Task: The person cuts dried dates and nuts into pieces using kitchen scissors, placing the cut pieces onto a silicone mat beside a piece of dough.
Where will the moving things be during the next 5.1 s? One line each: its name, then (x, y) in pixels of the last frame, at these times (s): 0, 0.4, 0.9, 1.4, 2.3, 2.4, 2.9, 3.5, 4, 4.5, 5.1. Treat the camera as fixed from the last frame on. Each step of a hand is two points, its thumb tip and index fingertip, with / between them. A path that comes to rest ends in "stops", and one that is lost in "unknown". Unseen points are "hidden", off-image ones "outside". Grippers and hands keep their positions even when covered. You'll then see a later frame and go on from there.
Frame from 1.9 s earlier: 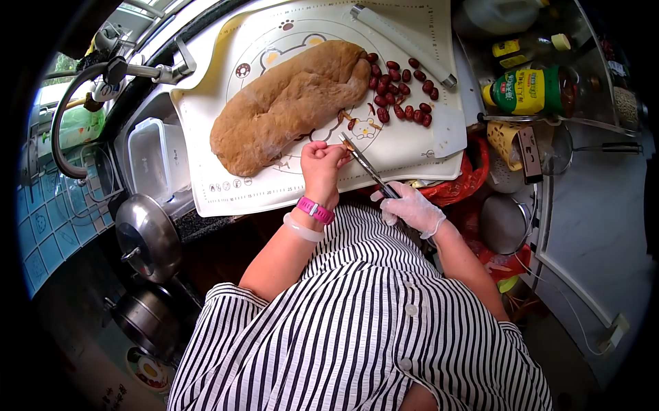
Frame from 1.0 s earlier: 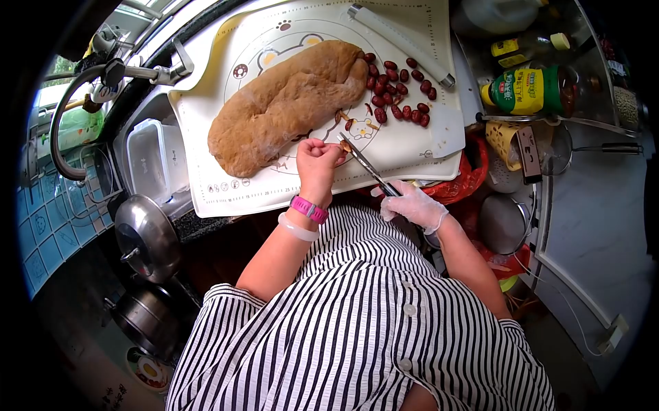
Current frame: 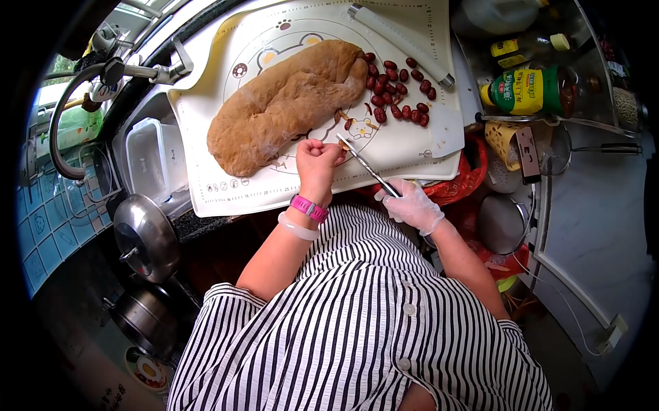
kitchen scissors: (372, 172) (375, 169) (382, 176) (413, 206) (426, 219) (425, 220) (435, 216) (435, 213) (430, 185) (441, 186) (397, 176)
dried red date: (343, 146) (342, 146) (353, 153) (394, 187) hidden hidden hidden hidden hidden hidden hidden
dried red date: (380, 115) (380, 115) (380, 115) (380, 115) (380, 115) (380, 115) (380, 115) (383, 114) (415, 131) (420, 134) (374, 146)
left hand: (338, 146)/(322, 143) (337, 145)/(321, 142) (349, 151)/(333, 149) (393, 182)/(382, 180) (363, 154)/(360, 145) (349, 142)/(346, 132) (403, 208)/(424, 186) (388, 120)/(374, 113) (400, 133)/(386, 119) (421, 137)/(417, 124) (372, 152)/(374, 146)
right hand: (385, 201)/(380, 198) (388, 198)/(397, 176) (395, 206)/(405, 183) (421, 234)/(432, 216) (433, 245)/(440, 228) (432, 244)/(439, 228) (438, 241)/(441, 232) (436, 238)/(440, 228) (427, 215)/(431, 204) (435, 214)/(433, 204) (403, 205)/(410, 183)

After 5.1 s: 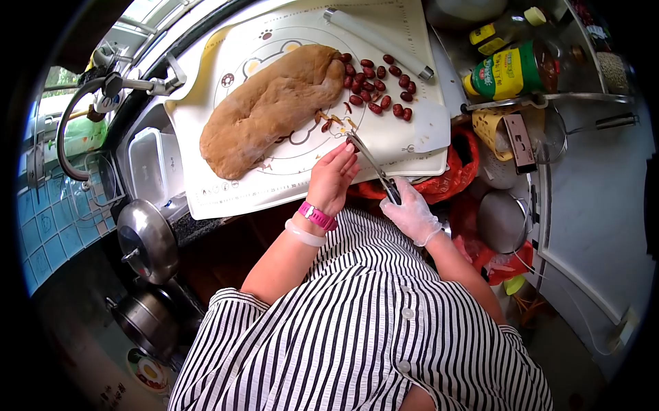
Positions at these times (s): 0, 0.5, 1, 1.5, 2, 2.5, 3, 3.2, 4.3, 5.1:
kitchen scissors: (379, 172) (358, 169) (352, 166) (353, 167) (351, 169) (352, 170) (353, 170) (353, 168) (349, 167) (356, 168)
dried red date: (350, 142) (326, 141) (319, 138) stops
left hand: (349, 147)/(352, 143) (323, 147)/(326, 144) (317, 143)/(320, 138) (315, 145)/(315, 139) (314, 146)/(312, 139) (314, 143)/(311, 136) (313, 144)/(313, 138) (316, 145)/(315, 139) (314, 144)/(301, 139) (314, 141)/(300, 137)
right hand: (385, 201)/(394, 178) (371, 196)/(378, 182) (363, 192)/(369, 182) (366, 194)/(375, 169) (365, 195)/(377, 169) (361, 198)/(366, 190) (366, 193)/(371, 191) (365, 193)/(371, 190) (362, 197)/(357, 194) (368, 193)/(380, 177)

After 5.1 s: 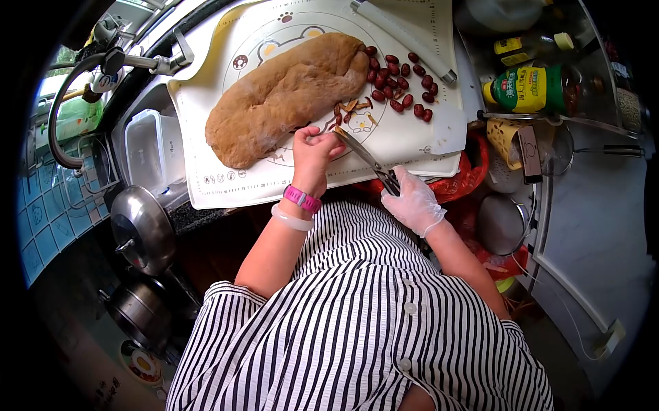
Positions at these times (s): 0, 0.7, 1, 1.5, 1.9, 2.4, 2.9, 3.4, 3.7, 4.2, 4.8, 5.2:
kitchen scissors: (375, 165) (376, 165) (378, 166) (378, 165) (380, 169) (397, 171) (413, 175) (439, 187) (444, 193) (435, 189) (381, 168) (375, 163)
dried red date: (396, 106) (396, 106) (396, 106) (396, 106) (396, 106) (396, 106) (396, 106) (396, 106) (396, 106) (389, 132) (349, 138) (342, 133)
left hand: (336, 135)/(318, 129) (338, 140)/(331, 129) (337, 141)/(335, 126) (339, 139)/(341, 131) (345, 140)/(346, 133) (339, 131)/(344, 121) (372, 138)/(374, 129) (408, 183)/(410, 180) (402, 134)/(413, 121) (394, 135)/(391, 130) (346, 143)/(350, 139) (338, 138)/(341, 135)
right hand: (386, 192)/(398, 176) (388, 191)/(400, 176) (392, 190)/(403, 175) (391, 189)/(403, 172) (390, 193)/(400, 181) (401, 198)/(411, 190) (412, 207)/(411, 201) (435, 220)/(433, 214) (439, 225)/(436, 218) (431, 220)/(431, 210) (393, 198)/(403, 177) (389, 191)/(398, 173)

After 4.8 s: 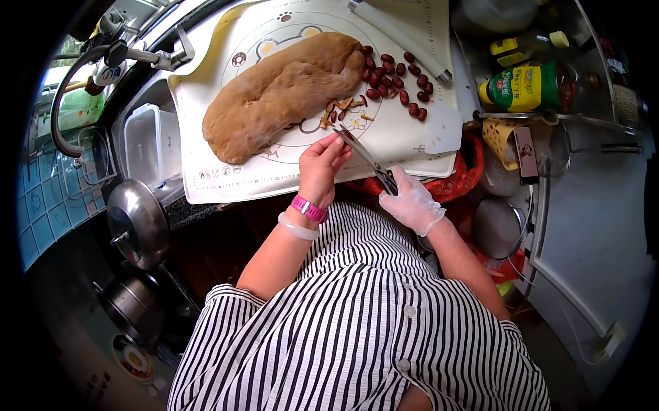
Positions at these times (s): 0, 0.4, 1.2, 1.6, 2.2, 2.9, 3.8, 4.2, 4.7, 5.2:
kitchen scissors: (374, 165) (368, 161) (364, 160) (364, 159) (364, 162) (362, 159) (363, 161) (364, 162) (369, 163) (395, 183)
dried red date: (343, 136) (336, 131) (333, 131) (334, 128) (340, 133) (337, 134) (333, 131) (334, 132) (341, 135) (378, 169)
left hand: (339, 140)/(343, 136) (331, 135)/(334, 132) (327, 134)/(331, 130) (330, 134)/(332, 127) (335, 136)/(328, 132) (332, 135)/(323, 135) (331, 135)/(315, 136) (333, 137)/(317, 139) (339, 137)/(323, 138) (375, 159)/(356, 156)
right hand: (385, 196)/(396, 175) (381, 189)/(392, 171) (376, 186)/(385, 175) (376, 193)/(371, 188) (374, 193)/(374, 186) (371, 191)/(366, 190) (374, 189)/(386, 171) (376, 190)/(387, 172) (378, 192)/(391, 173) (401, 214)/(413, 198)

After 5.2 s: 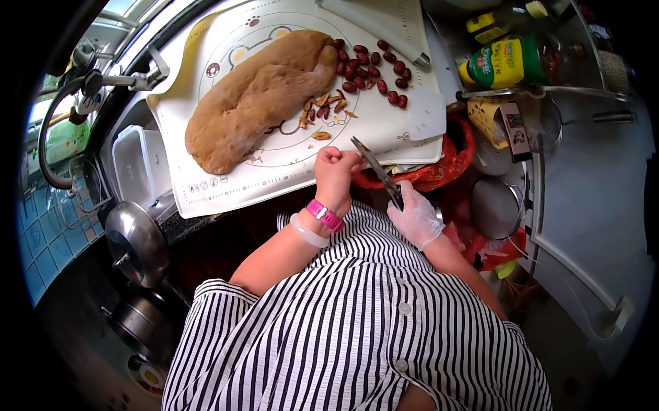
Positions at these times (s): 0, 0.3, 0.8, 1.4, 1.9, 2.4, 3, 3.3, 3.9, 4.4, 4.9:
kitchen scissors: (382, 175) (402, 200) (405, 205) (417, 207) (431, 186) (380, 160) (362, 157) (361, 156) (355, 156) stops
dried red date: (382, 87) (382, 87) (382, 87) (382, 87) (380, 95) (356, 127) (333, 128) (332, 128) (325, 129) stops
dried red date: (392, 98) (392, 98) (392, 98) (392, 98) (389, 102) (381, 119) stops
left hand: (357, 153)/(338, 152) (381, 176)/(367, 171) (311, 130)/(310, 113) (391, 123)/(395, 108) (391, 109)/(384, 98) (354, 136)/(350, 125) (332, 138)/(328, 129) (326, 135)/(326, 129) (320, 136)/(320, 127) stops
right hand: (391, 205)/(402, 188) (407, 227)/(418, 216) (413, 228)/(425, 212) (427, 234)/(436, 219) (428, 219)/(421, 207) (387, 191)/(395, 168) (374, 186)/(383, 169) (373, 182)/(382, 169) (368, 186)/(368, 177) (367, 187)/(362, 177) (367, 188)/(364, 183)

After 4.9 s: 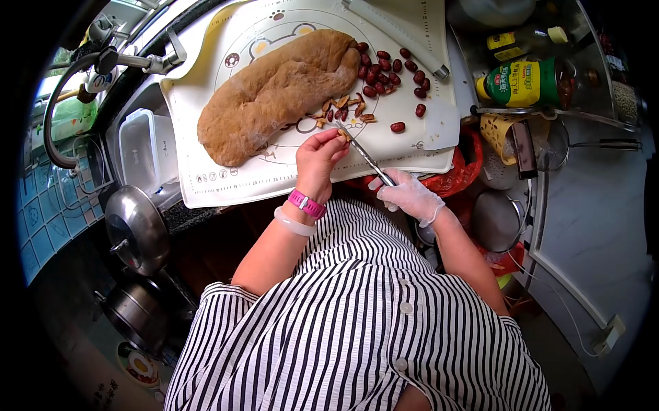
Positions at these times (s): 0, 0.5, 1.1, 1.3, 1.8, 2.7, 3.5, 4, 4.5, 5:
kitchen scissors: (371, 162) (372, 161) (374, 163) (372, 163) (370, 164) (373, 167) (404, 208) (412, 212) (441, 224) (415, 169)
dried red date: (397, 126) (397, 126) (397, 126) (397, 126) (397, 126) (397, 126) (397, 126) (397, 126) (400, 126) (362, 139)
left hand: (340, 137)/(338, 132) (340, 137)/(339, 130) (341, 137)/(328, 132) (341, 138)/(327, 135) (341, 139)/(324, 139) (341, 143)/(322, 143) (384, 191)/(379, 191) (358, 160)/(359, 155) (403, 135)/(404, 122) (357, 144)/(361, 136)
right hand: (381, 193)/(376, 188) (380, 191)/(382, 192) (381, 190)/(388, 170) (381, 197)/(374, 186) (378, 196)/(371, 187) (384, 194)/(396, 177) (413, 236)/(424, 222) (421, 238)/(428, 218) (440, 251)/(423, 239) (425, 216)/(432, 189)

